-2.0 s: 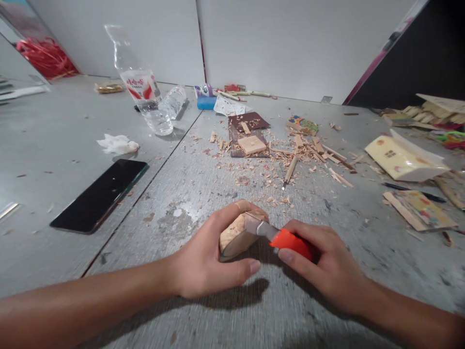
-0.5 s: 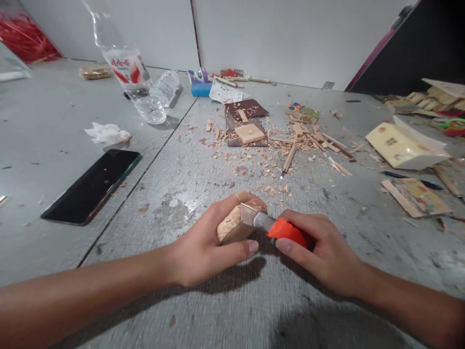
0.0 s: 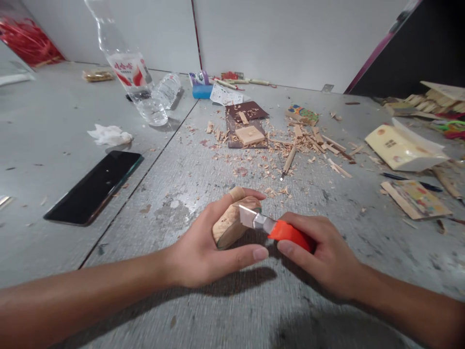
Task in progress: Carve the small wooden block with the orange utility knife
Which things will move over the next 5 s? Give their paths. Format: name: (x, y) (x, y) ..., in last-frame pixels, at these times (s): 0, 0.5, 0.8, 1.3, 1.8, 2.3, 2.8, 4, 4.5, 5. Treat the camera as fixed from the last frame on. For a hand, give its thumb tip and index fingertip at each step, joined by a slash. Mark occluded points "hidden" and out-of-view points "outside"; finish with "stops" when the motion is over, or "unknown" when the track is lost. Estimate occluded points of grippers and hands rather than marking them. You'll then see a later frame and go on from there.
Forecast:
orange utility knife: (283, 232) (280, 240) (280, 243) (281, 246) (281, 244) (282, 238) (281, 243) (281, 241) (280, 245) (278, 245)
right hand: (272, 242)/(278, 246) (271, 252)/(274, 252) (270, 254)/(271, 249) (273, 259)/(269, 245) (273, 251)/(271, 240) (274, 248)/(273, 238) (272, 257)/(274, 254) (271, 253)/(273, 250) (268, 258)/(274, 257) (269, 258)/(276, 259)

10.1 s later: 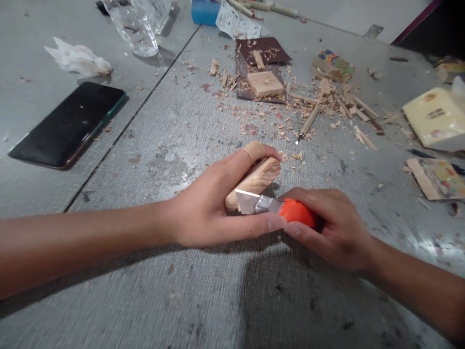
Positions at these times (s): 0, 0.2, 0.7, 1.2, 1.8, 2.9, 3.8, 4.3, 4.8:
left hand: (286, 227)/(285, 167) (285, 226)/(286, 167) (290, 230)/(287, 167) (286, 230)/(286, 168) (294, 241)/(288, 165) (289, 239)/(291, 171) (293, 238)/(292, 175) (292, 239)/(292, 175) (292, 242)/(289, 172)

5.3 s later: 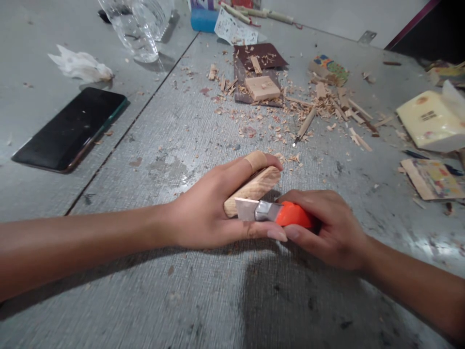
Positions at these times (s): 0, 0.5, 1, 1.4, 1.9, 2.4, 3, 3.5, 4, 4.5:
left hand: (293, 248)/(287, 173) (294, 250)/(286, 173) (286, 251)/(290, 179) (289, 244)/(291, 179) (288, 245)/(291, 181) (290, 243)/(288, 182) (288, 242)/(287, 183) (285, 234)/(286, 181) (284, 239)/(286, 182) (282, 239)/(287, 180)

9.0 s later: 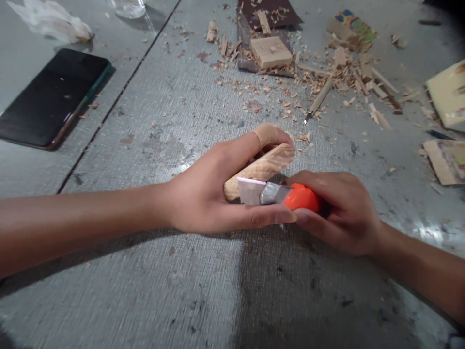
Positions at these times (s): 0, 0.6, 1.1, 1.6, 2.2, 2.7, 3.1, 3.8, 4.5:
orange utility knife: (292, 197) (292, 196) (293, 197) (293, 199) (294, 206) (295, 198) (297, 196) (298, 193) (299, 189)
left hand: (299, 225)/(299, 160) (300, 223)/(298, 159) (301, 224)/(299, 160) (299, 230)/(302, 159) (300, 240)/(300, 156) (309, 235)/(297, 156) (313, 236)/(299, 156) (308, 224)/(295, 154) (300, 210)/(291, 153)
right hand: (284, 212)/(288, 207) (284, 212)/(291, 208) (285, 214)/(285, 202) (285, 216)/(282, 201) (295, 225)/(277, 204) (294, 211)/(281, 187) (294, 211)/(281, 184) (290, 206)/(281, 182) (286, 202)/(283, 179)

